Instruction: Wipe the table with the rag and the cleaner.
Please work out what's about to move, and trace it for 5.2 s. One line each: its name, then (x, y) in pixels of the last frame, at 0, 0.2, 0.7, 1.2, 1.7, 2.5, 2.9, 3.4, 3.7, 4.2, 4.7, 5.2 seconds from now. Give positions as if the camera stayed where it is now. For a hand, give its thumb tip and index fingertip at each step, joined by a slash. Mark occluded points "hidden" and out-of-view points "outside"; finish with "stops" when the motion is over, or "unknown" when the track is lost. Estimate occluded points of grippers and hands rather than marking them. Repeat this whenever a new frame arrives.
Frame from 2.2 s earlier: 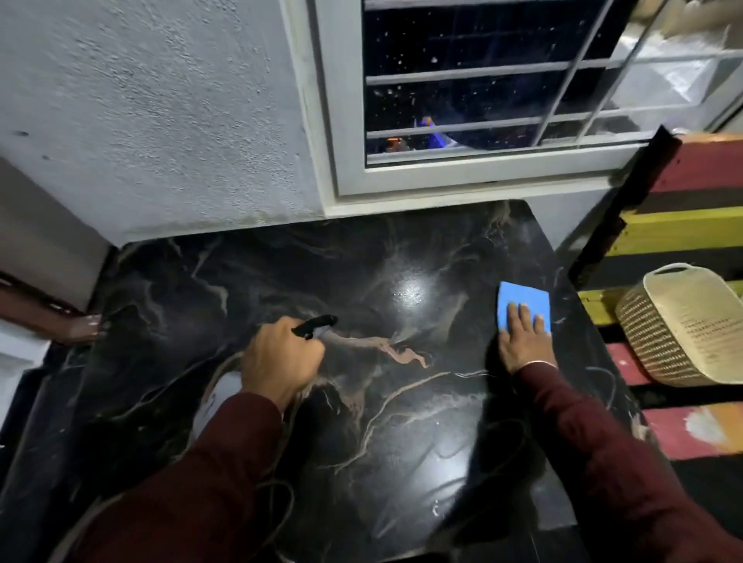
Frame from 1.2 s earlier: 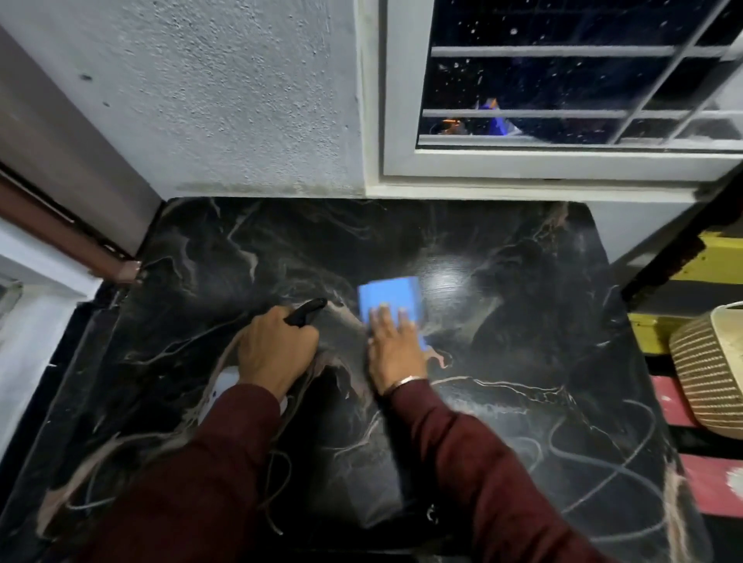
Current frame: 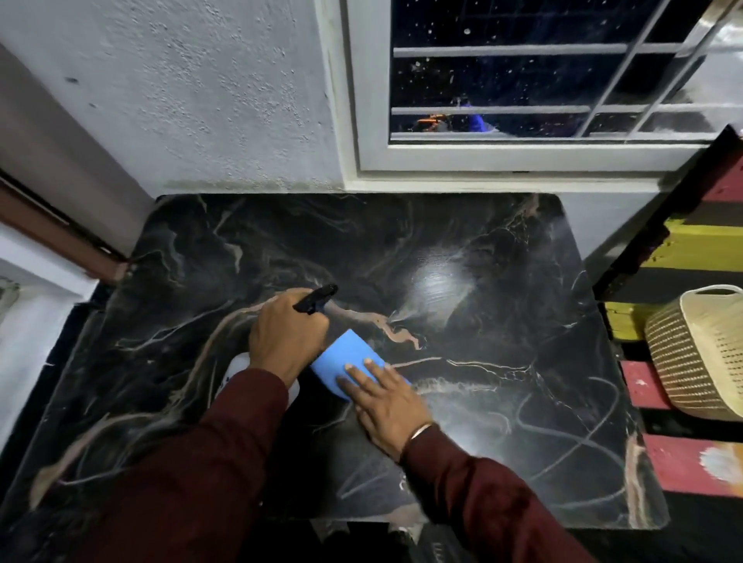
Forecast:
blue rag: (351, 364) (424, 296) (230, 351) (155, 372) (92, 402) (145, 316) (110, 398) (104, 443) (100, 436) (287, 319) (167, 339) (198, 315)
white spray bottle with black trigger: (260, 369) (215, 385) (75, 421) outside outside outside outside outside outside outside outside outside
left hand: (312, 314)/(321, 303) (266, 330)/(269, 336) (134, 352)/(144, 353) (44, 372)/(40, 382) (17, 369)/(21, 381) outside outside outside outside (28, 472)/(37, 476) (41, 439)/(53, 428) (33, 437)/(42, 434)
right hand: (361, 421)/(342, 386) (406, 326)/(412, 301) (231, 395)/(231, 375) (152, 422)/(156, 392) (104, 439)/(92, 420) (132, 347)/(145, 320) (138, 429)/(121, 409) (134, 465)/(115, 448) (124, 482)/(108, 454) (288, 358)/(287, 325) (156, 363)/(165, 350) (174, 333)/(191, 309)

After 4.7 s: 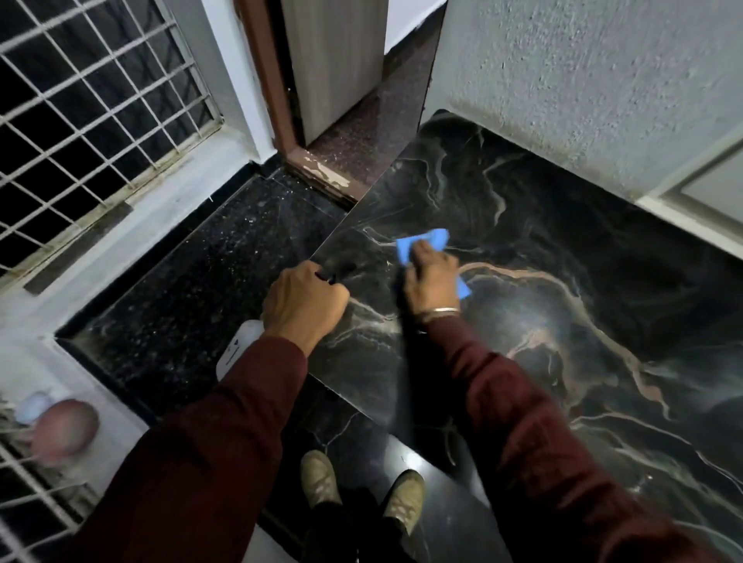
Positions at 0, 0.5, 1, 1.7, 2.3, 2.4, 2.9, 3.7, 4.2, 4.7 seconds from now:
blue rag: (427, 255) (457, 248) (374, 259) (326, 337) (424, 343) (489, 287) (473, 278) (308, 312) (378, 333) (457, 325)
white spray bottle with black trigger: (258, 344) (259, 341) (255, 346) (258, 347) (279, 379) (277, 385) (279, 382) (230, 377) (289, 448) (334, 494)
left hand: (331, 287)/(332, 281) (318, 280)/(318, 280) (311, 280)/(308, 283) (302, 286)/(301, 296) (332, 316)/(333, 327) (331, 319)/(330, 328) (328, 316)/(326, 331) (261, 304)/(266, 312) (316, 359)/(321, 364) (365, 403)/(368, 415)
right hand: (410, 271)/(413, 263) (435, 253)/(444, 237) (362, 283)/(365, 253) (319, 371)/(304, 340) (430, 375)/(414, 342) (482, 308)/(484, 282) (463, 299)/(469, 278) (306, 344)/(294, 313) (379, 362)/(371, 331) (460, 349)/(458, 317)

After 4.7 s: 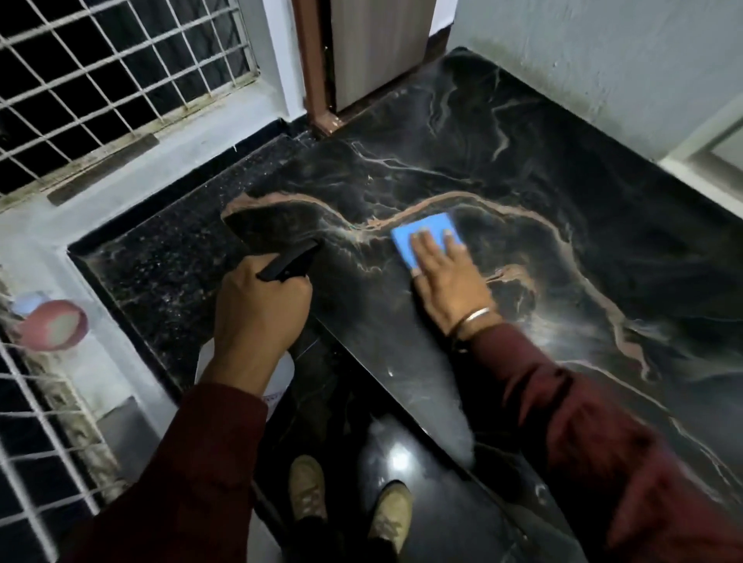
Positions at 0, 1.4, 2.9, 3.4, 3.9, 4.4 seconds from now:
blue rag: (426, 243) (413, 293) (616, 354) (627, 335) (660, 310) (514, 243)
white spray bottle with black trigger: (247, 358) (318, 348) (404, 396) (392, 379) (421, 344) (469, 254)
left hand: (300, 278)/(302, 292) (373, 276)/(375, 295) (476, 327)/(473, 340) (461, 312)/(457, 325) (495, 280)/(485, 292) (551, 207)/(549, 220)
right hand: (423, 264)/(430, 238) (405, 328)/(395, 299) (588, 370)/(595, 343) (604, 344)/(612, 325) (641, 326)/(644, 310) (486, 271)/(482, 258)

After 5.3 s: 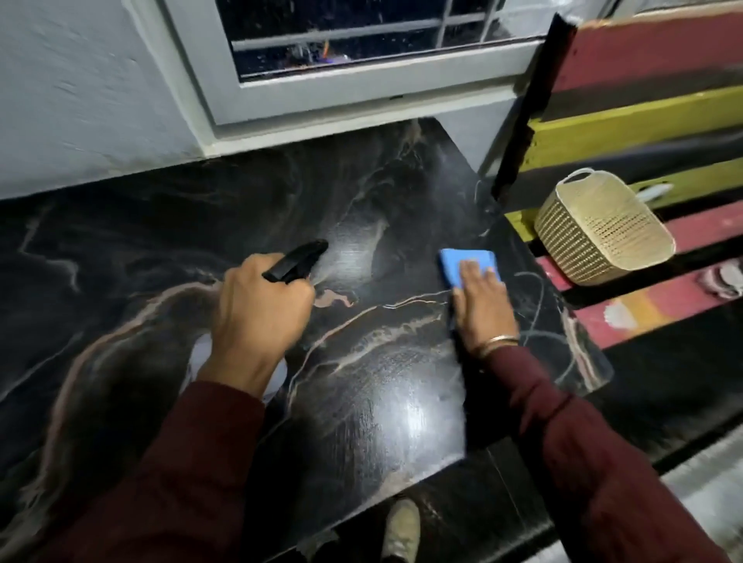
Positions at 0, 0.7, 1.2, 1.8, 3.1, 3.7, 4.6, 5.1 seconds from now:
blue rag: (470, 270) (525, 338) (350, 376) (376, 407) (594, 323) (496, 357) (473, 199) (432, 136)
white spray bottle with black trigger: (238, 355) (227, 427) (192, 414) (240, 393) (451, 291) (383, 317) (379, 212) (348, 182)
left hand: (291, 280)/(294, 292) (343, 375)/(351, 357) (311, 353)/(308, 342) (347, 339)/(341, 346) (530, 265)/(530, 273) (484, 274)/(475, 287) (440, 168)/(437, 177) (399, 143)/(399, 149)
right hand: (460, 289)/(469, 273) (508, 354)/(520, 329) (336, 419)/(334, 379) (370, 450)/(369, 406) (581, 336)/(586, 315) (469, 382)/(481, 350) (458, 210)/(457, 192) (417, 147)/(421, 128)

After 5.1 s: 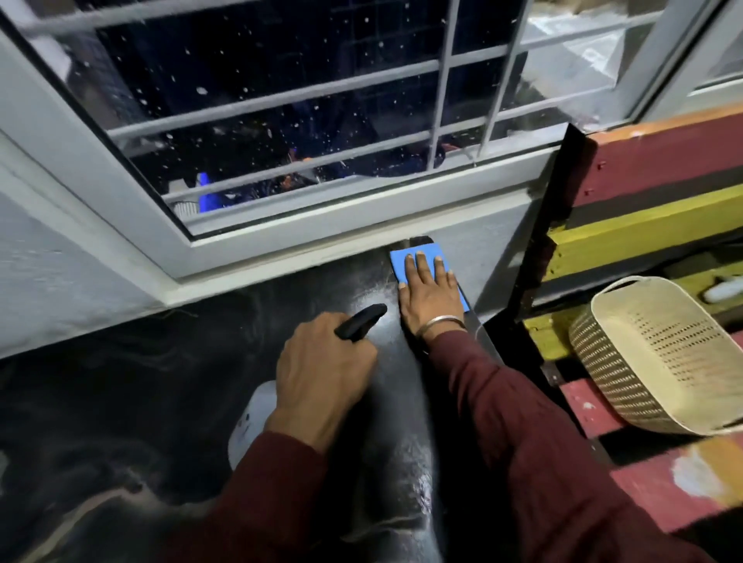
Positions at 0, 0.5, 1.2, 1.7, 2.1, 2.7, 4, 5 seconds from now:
blue rag: (423, 269) (384, 321) outside outside (291, 548) (239, 421) (217, 408) outside
white spray bottle with black trigger: (273, 413) (250, 428) outside outside outside (84, 512) outside outside
left hand: (351, 339)/(348, 352) (321, 346)/(320, 362) (237, 466)/(240, 487) (280, 538)/outside (209, 517)/(202, 546) (156, 408)/(153, 422) (35, 469)/(31, 495) outside
right hand: (404, 286)/(411, 258) (387, 353)/(382, 322) outside/(574, 557) outside outside/(276, 542) (211, 465)/(213, 423) (200, 449)/(216, 402) outside/(300, 562)

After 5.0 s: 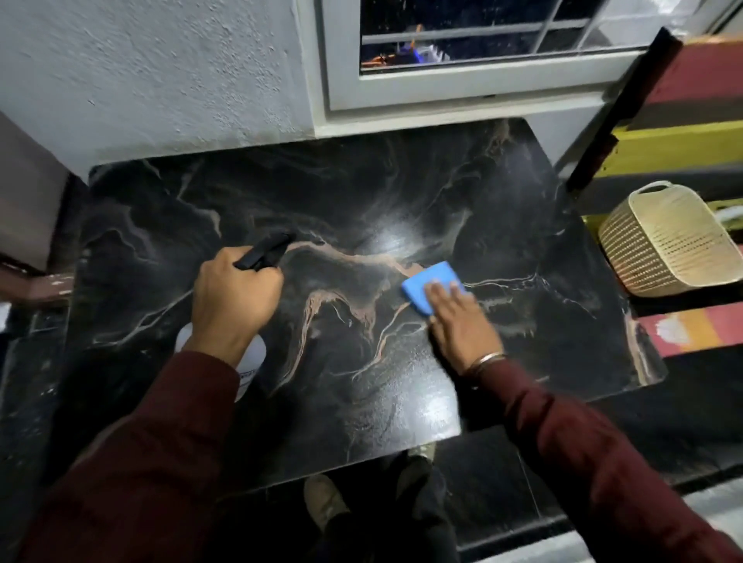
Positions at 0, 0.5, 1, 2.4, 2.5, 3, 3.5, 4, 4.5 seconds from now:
blue rag: (433, 289) (302, 411) (493, 350) (365, 148) (334, 155) (104, 202) (103, 297) (137, 309) (160, 297)
white spray bottle with black trigger: (222, 342) (230, 363) (219, 364) (131, 238) (121, 241) (26, 274) outside outside outside
left hand: (265, 270)/(260, 286) (282, 284)/(277, 300) (270, 282)/(269, 298) (151, 175)/(155, 188) (141, 178)/(145, 190) (41, 195)/(43, 205) (4, 247)/(10, 257) outside outside
right hand: (436, 319)/(436, 293) (300, 457)/(287, 418) (472, 367)/(484, 347) (352, 158)/(365, 144) (313, 170)/(327, 154) (118, 224)/(114, 216) (130, 318)/(111, 307) (134, 345)/(135, 317) (151, 334)/(161, 303)

